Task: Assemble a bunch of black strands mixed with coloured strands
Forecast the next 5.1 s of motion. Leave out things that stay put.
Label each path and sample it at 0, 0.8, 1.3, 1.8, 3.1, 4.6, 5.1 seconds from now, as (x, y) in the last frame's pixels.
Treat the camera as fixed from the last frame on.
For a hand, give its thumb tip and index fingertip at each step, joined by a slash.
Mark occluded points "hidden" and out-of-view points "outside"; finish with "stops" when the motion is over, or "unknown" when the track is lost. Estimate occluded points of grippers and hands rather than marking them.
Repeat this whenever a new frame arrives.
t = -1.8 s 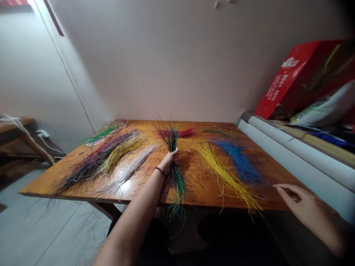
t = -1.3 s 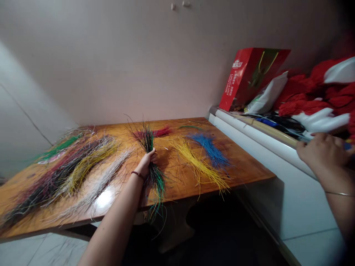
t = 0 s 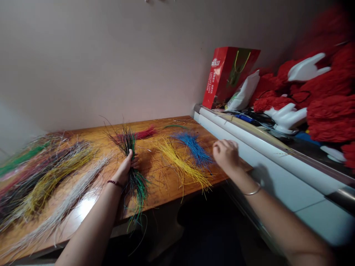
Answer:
bunch of black and coloured strands: (131, 163) (135, 168) (134, 169) (135, 170) (135, 171) (139, 170) (140, 170)
left hand: (134, 150)/(136, 157) (144, 155)/(142, 159) (144, 156)/(141, 161) (145, 157)/(143, 161) (146, 157)/(141, 163) (143, 154)/(145, 160) (142, 154)/(145, 164)
right hand: (217, 146)/(213, 148) (145, 154)/(143, 153) (146, 152)/(146, 153) (145, 155)/(145, 154) (149, 150)/(151, 151) (145, 154)/(146, 154) (143, 158)/(146, 158)

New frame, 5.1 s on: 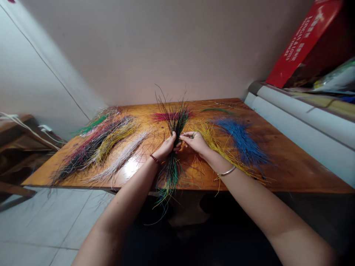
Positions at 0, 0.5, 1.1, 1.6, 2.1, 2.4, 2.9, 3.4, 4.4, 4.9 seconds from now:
right hand: (179, 136)/(180, 138) (179, 139)/(181, 141) (181, 136)/(183, 139) (180, 134)/(183, 137) (181, 134)/(183, 135) (182, 133)/(184, 134) (182, 133)/(183, 133) (182, 131)/(180, 131) (185, 128)/(183, 131) (182, 132)/(183, 134)

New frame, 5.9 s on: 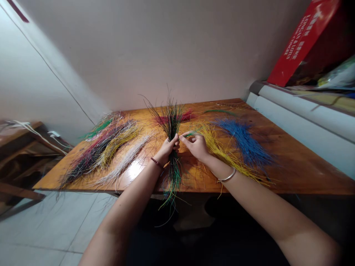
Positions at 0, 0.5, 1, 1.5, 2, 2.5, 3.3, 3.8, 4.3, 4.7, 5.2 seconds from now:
small bunch of green strands: (189, 134) (189, 135) (189, 134) (190, 138) (188, 134) (199, 125) (331, 56) (224, 100) (208, 109) (213, 112) (213, 112)
left hand: (179, 135)/(177, 143) (178, 134)/(176, 139) (179, 135)/(177, 136) (185, 139)/(182, 141) (181, 137)/(180, 137) (180, 138)/(179, 138) (178, 137)/(179, 136) (177, 137)/(177, 138) (177, 137)/(177, 139) (179, 136)/(178, 141) (180, 137)/(176, 143)
right hand: (181, 136)/(181, 138) (184, 134)/(183, 135) (185, 133)/(184, 134) (183, 136)/(183, 144) (187, 128)/(193, 140) (202, 116)/(208, 129) (343, 40)/outside (227, 102)/(231, 99) (214, 98)/(215, 99) (185, 132)/(185, 132) (183, 133)/(183, 133)

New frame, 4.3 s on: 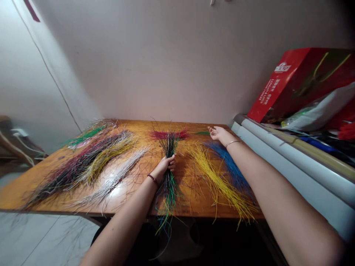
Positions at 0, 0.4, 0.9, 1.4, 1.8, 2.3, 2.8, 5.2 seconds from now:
bunch of black and coloured strands: (169, 165) (171, 167) (171, 166) (171, 166) (170, 165) (166, 163) (162, 162) hidden
left hand: (177, 157)/(176, 158) (179, 156)/(177, 160) (181, 157)/(175, 162) (180, 156)/(174, 162) (178, 155)/(173, 161) (167, 151)/(165, 160) (163, 149)/(164, 155) unknown
right hand: (211, 125)/(212, 126) (186, 153)/(185, 153) (183, 153)/(182, 153) (184, 152)/(183, 154) (196, 143)/(195, 145) (186, 134)/(185, 135) (177, 132)/(172, 134) (271, 216)/(263, 212)

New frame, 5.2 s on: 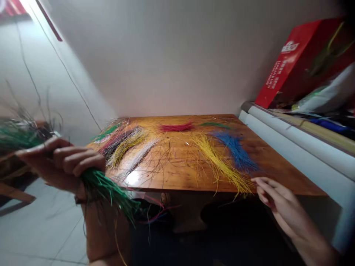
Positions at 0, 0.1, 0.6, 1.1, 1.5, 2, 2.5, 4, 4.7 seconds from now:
bunch of black and coloured strands: hidden (78, 188) (104, 200) (108, 200) (121, 194) (172, 147) (177, 147) (181, 151) (179, 147)
right hand: (256, 181)/(252, 181) (232, 172)/(229, 173) (165, 162)/(169, 166) (156, 151)/(156, 156) (175, 145)/(172, 149) (180, 144)/(177, 141) (186, 135)/(185, 135) (191, 135)/(190, 134) unknown

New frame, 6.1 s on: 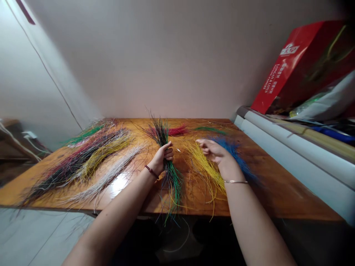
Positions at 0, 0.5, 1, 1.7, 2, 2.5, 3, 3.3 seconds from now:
bunch of black and coloured strands: (167, 155) (168, 156) (170, 158) stops
left hand: (172, 143)/(171, 147) (171, 141)/(173, 146) (178, 146)/(176, 151) (181, 148)/(182, 153) (181, 147)/(175, 155) stops
right hand: (199, 141)/(199, 143) (187, 153)/(188, 156) (182, 146)/(180, 144) (185, 143)/(184, 145) (184, 143)/(186, 147) (188, 142)/(189, 143) (195, 139)/(195, 136) (191, 140)/(192, 140)

